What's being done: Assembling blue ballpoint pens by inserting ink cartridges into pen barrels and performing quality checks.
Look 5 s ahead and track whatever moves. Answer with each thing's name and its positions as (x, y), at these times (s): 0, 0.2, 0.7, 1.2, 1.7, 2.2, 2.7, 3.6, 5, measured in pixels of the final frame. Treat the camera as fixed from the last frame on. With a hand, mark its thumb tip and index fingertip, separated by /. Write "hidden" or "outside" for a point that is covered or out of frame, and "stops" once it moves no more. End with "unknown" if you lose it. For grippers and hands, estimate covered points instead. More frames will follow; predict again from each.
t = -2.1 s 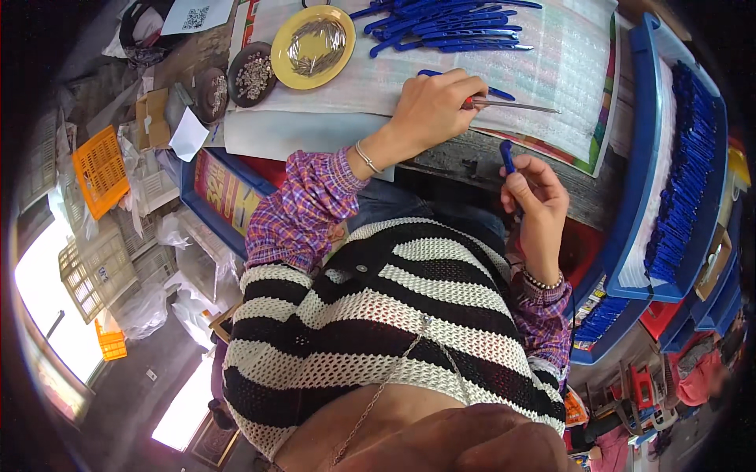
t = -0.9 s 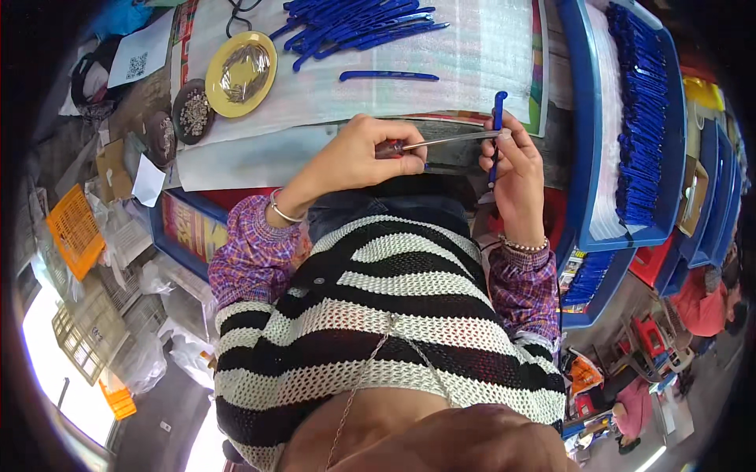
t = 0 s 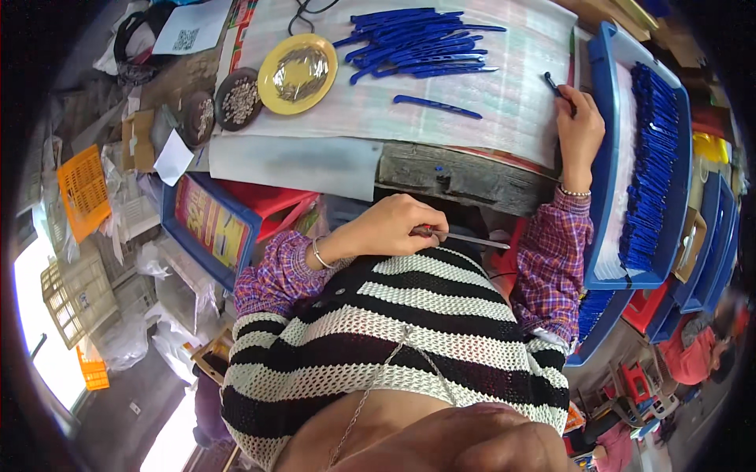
red-handled screwdriver: (456, 236) (440, 215) (410, 177) (423, 160) (420, 168) (482, 63) hidden hidden hidden
blue plastic pen barrel: (438, 105) (438, 105) (438, 105) (438, 105) (438, 105) (438, 105) (438, 105) (438, 105) (509, 138)
left hand: (435, 242)/(439, 236) (421, 228)/(427, 219) (404, 202)/(407, 198) (410, 186)/(413, 180) (408, 183)/(420, 166) (436, 85)/(460, 58) unknown
right hand: (565, 100)/(566, 89) (529, 119)/(531, 105) (447, 174)/(443, 166) (507, 293)/(501, 280) (525, 252)/(530, 231) (501, 196)/(502, 168) (462, 189)/(470, 171) (473, 182)/(475, 171) (514, 138)/(517, 121)

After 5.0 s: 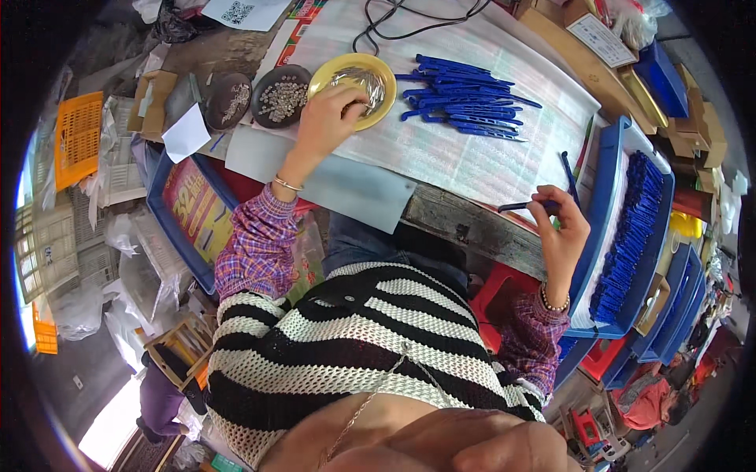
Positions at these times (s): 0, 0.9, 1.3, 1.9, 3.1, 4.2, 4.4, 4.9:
blue plastic pen barrel: (532, 205) (472, 210) (471, 211) (468, 212) (431, 202) (435, 203) (433, 207) (421, 208)
left hand: (362, 106)/(363, 99) (441, 181)/(445, 176) (441, 187)/(445, 181) (440, 191)/(444, 186) (239, 111)/(235, 100) (235, 97)/(232, 94) (233, 100)/(230, 98) (312, 125)/(317, 120)
right hand: (531, 204)/(537, 190) (464, 210)/(460, 199) (461, 210)/(459, 198) (458, 210)/(455, 198) (432, 202)/(428, 193) (435, 205)/(432, 195) (436, 209)/(432, 200) (425, 213)/(422, 199)

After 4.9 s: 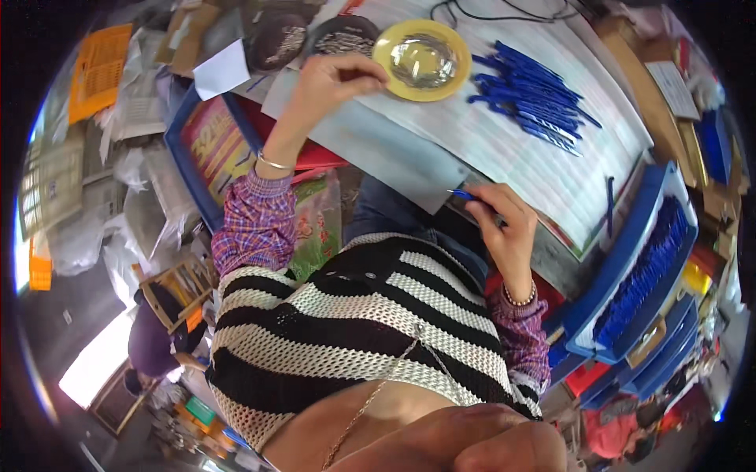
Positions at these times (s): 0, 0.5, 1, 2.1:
blue plastic pen barrel: (475, 201) (478, 210) (480, 208) (492, 208)
left hand: (375, 86)/(382, 82) (458, 193)/(469, 192) (460, 192)/(468, 190) (468, 193)/(477, 186)
right hand: (474, 205)/(475, 190) (472, 215)/(480, 201) (474, 211)/(480, 198) (490, 199)/(491, 190)

